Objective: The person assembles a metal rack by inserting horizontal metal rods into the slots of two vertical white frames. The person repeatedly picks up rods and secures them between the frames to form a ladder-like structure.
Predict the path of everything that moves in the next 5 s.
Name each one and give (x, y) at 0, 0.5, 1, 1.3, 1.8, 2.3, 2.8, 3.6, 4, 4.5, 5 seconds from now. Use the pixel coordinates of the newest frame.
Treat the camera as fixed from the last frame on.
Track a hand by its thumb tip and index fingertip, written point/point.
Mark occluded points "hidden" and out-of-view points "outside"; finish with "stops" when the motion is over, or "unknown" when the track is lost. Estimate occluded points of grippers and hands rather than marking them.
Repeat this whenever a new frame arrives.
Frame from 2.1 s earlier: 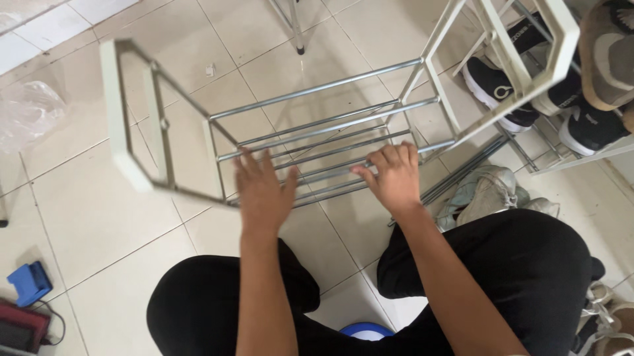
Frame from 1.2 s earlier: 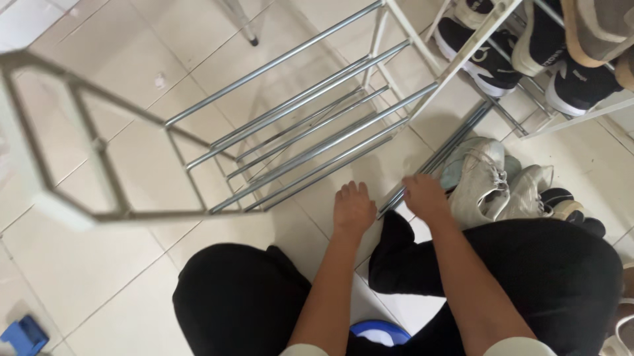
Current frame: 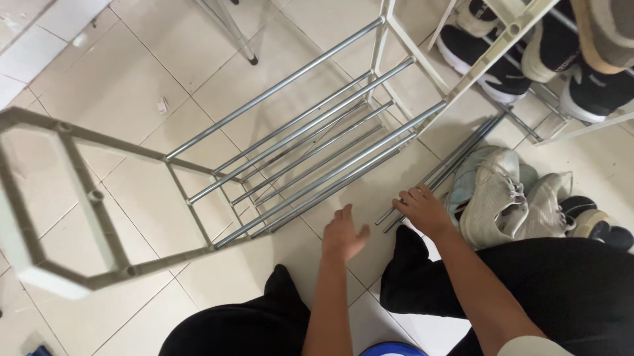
white-framed rack with metal bars: (297, 138) (297, 138) (297, 138) (297, 138) (297, 138) (298, 149) (301, 143) (311, 131) (319, 139) (311, 135) (307, 130)
silver metal rod: (439, 170) (430, 210) (503, 286) (561, 321) (362, 287) outside outside (302, 336) outside outside (285, 323)
left hand: (367, 227)/(348, 204) (373, 238)/(366, 235) (378, 253)/(327, 201) (326, 236)/(279, 204) (164, 292)/(106, 307) (151, 280)/(94, 268) (163, 271)/(104, 261) (168, 258)/(139, 243) (167, 257)/(128, 252) (162, 259)/(138, 256) (165, 256)/(126, 240)
right hand: (406, 205)/(395, 200) (413, 210)/(390, 201) (420, 210)/(414, 190) (353, 221)/(351, 198) (249, 222)/(250, 201) (214, 262)/(209, 244) (226, 245)/(201, 243) (202, 257)/(202, 238) (195, 264)/(198, 238) (212, 248)/(192, 239) (201, 243)/(221, 227)

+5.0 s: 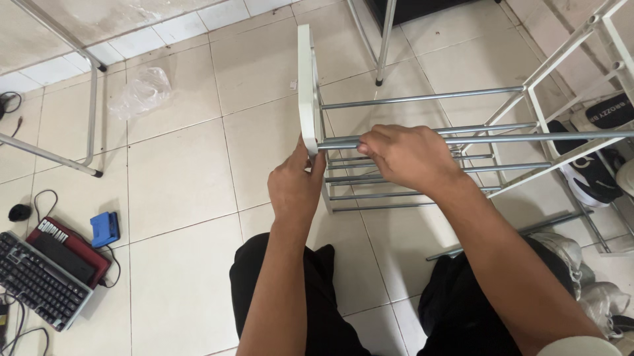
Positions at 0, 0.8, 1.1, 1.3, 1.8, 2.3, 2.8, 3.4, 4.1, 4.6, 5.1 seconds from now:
white-framed rack with metal bars: (426, 133) (427, 140) (427, 139) (424, 137) (429, 139) (420, 142) (418, 144) (409, 145) (415, 140) (396, 145) (396, 144)
silver metal rod: (480, 139) (477, 141) (477, 141) (477, 139) (471, 146) (466, 150) (458, 150) (451, 148) (436, 142) (414, 148) (410, 141)
left hand: (321, 154)/(306, 133) (313, 157)/(303, 143) (311, 157)/(298, 147) (313, 155)/(303, 149) (309, 153)/(303, 150) (296, 153)/(284, 159) (295, 151)/(282, 151) (297, 149)/(275, 151) (318, 157)/(264, 135) (551, 195)/(580, 161) (570, 198)/(558, 174)
right hand: (362, 148)/(373, 147) (397, 156)/(420, 139) (396, 154)/(421, 146) (393, 148)/(418, 143) (389, 150)/(407, 149) (378, 153)/(399, 149) (379, 138)/(394, 147) (381, 140)/(400, 153) (628, 143)/outside (569, 176)/(593, 150) (554, 182)/(576, 166)

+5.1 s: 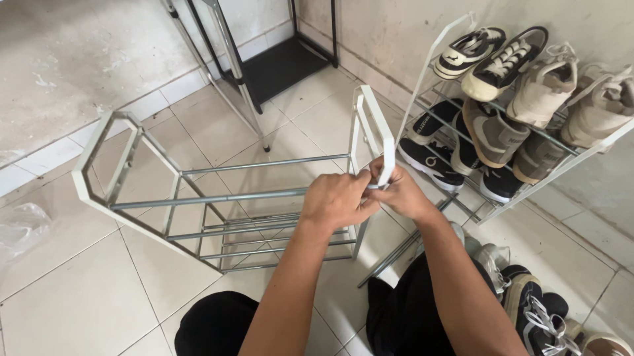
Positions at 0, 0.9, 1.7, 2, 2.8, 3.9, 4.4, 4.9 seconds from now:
silver metal rod: (248, 197) (248, 198) (266, 189) (269, 191) (268, 189) (266, 191) stops
left hand: (370, 201)/(359, 187) (382, 184)/(361, 183) (391, 136)/(386, 163) (399, 142)/(384, 162) (390, 164)/(379, 169) (302, 199)/(283, 182) (184, 216)/(108, 230) (188, 210)/(112, 224)
right hand: (364, 192)/(371, 177) (370, 185)/(369, 178) (389, 157)/(388, 143) (393, 147)/(396, 142) (410, 147)/(383, 149) (368, 152)/(393, 133) (371, 148)/(378, 158) (382, 154)/(379, 161)

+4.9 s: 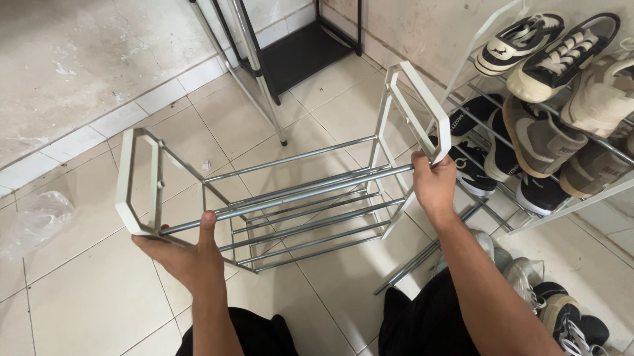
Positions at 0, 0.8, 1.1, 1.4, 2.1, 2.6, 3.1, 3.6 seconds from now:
left hand: (214, 212)/(140, 224) (218, 204)/(141, 217) (211, 203)/(135, 212) (207, 202)/(136, 214) (211, 203)/(139, 212) (210, 199)/(134, 215) (282, 230)/(235, 214) (363, 307)/(360, 273)
right hand: (418, 155)/(414, 163) (417, 147)/(427, 140) (412, 155)/(416, 150) (415, 154)/(418, 148) (397, 168)/(443, 130) (384, 171)/(400, 134) (432, 169)/(455, 154) (430, 271)/(426, 259)

